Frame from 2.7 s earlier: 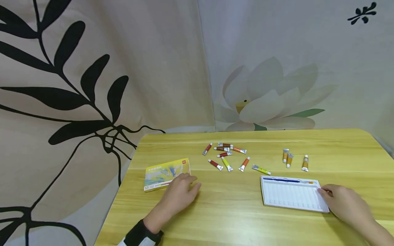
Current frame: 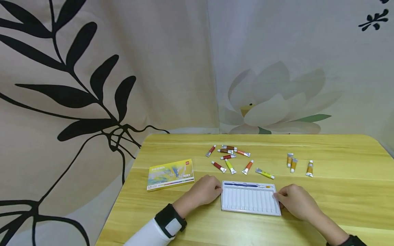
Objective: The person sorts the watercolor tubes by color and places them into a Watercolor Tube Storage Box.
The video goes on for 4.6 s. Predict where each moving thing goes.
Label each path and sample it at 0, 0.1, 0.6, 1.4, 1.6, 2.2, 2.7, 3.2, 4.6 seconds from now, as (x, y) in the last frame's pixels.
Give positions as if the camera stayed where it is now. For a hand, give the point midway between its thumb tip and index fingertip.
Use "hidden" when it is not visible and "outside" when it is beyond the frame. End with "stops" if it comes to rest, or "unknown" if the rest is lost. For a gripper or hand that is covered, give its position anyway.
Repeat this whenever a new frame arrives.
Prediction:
red paint tube: (219, 167) (219, 167) (219, 167) (220, 168) (220, 167) (219, 174) (224, 190) (226, 192) (226, 198)
left hand: (219, 192) (220, 189) (217, 169) (214, 173) (214, 174) (221, 179) (222, 194) (222, 197) (224, 199)

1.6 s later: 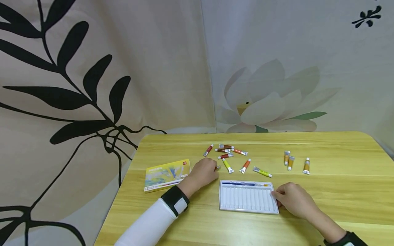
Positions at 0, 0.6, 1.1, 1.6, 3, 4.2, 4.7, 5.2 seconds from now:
red paint tube: (217, 167) (217, 174) (222, 189) (224, 192) (224, 197) stops
left hand: (212, 174) (219, 179) (220, 194) (220, 197) (222, 198) (216, 168) (207, 153) (207, 153)

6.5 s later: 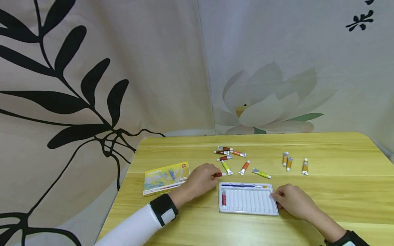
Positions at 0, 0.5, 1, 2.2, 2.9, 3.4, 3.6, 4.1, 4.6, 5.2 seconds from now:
red paint tube: (218, 175) (226, 193) hidden (228, 198) stops
left hand: (217, 177) (224, 192) (224, 201) (221, 202) (222, 202) (221, 193) (221, 176) (224, 157) (223, 161) (219, 157)

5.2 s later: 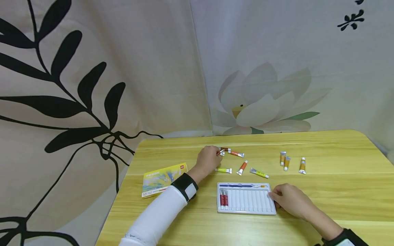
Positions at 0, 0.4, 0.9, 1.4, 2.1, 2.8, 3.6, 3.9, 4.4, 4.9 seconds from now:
red paint tube: (219, 152) (215, 153) (221, 180) (228, 193) (230, 194) (230, 198) (230, 199) (230, 199) (230, 198) (230, 202)
left hand: (217, 158) (216, 156) (223, 183) (225, 201) (227, 199) (226, 203) (226, 203) (226, 203) (226, 203) (224, 190)

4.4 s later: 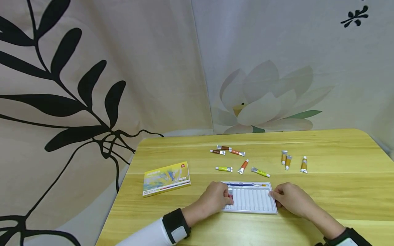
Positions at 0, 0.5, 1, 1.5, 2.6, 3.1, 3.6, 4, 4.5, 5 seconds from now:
lemon yellow paint tube: (224, 169) (224, 169) (227, 169) (222, 168) (235, 194) (235, 199) stops
left hand: (227, 202) (225, 189) (222, 172) (219, 173) (231, 198) (233, 198) (231, 200) (231, 201) stops

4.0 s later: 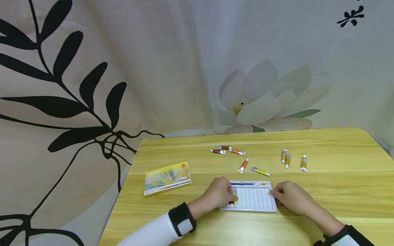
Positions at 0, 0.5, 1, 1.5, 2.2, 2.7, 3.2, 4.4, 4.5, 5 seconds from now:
lemon yellow paint tube: (261, 171) (261, 171) (261, 171) (261, 171) (261, 171) (261, 171) (263, 172) (239, 196) (239, 197) (240, 200)
left hand: (232, 200) (231, 199) (232, 202) (232, 202) (235, 196) (252, 170) (256, 173) (234, 193) (233, 195) (234, 199)

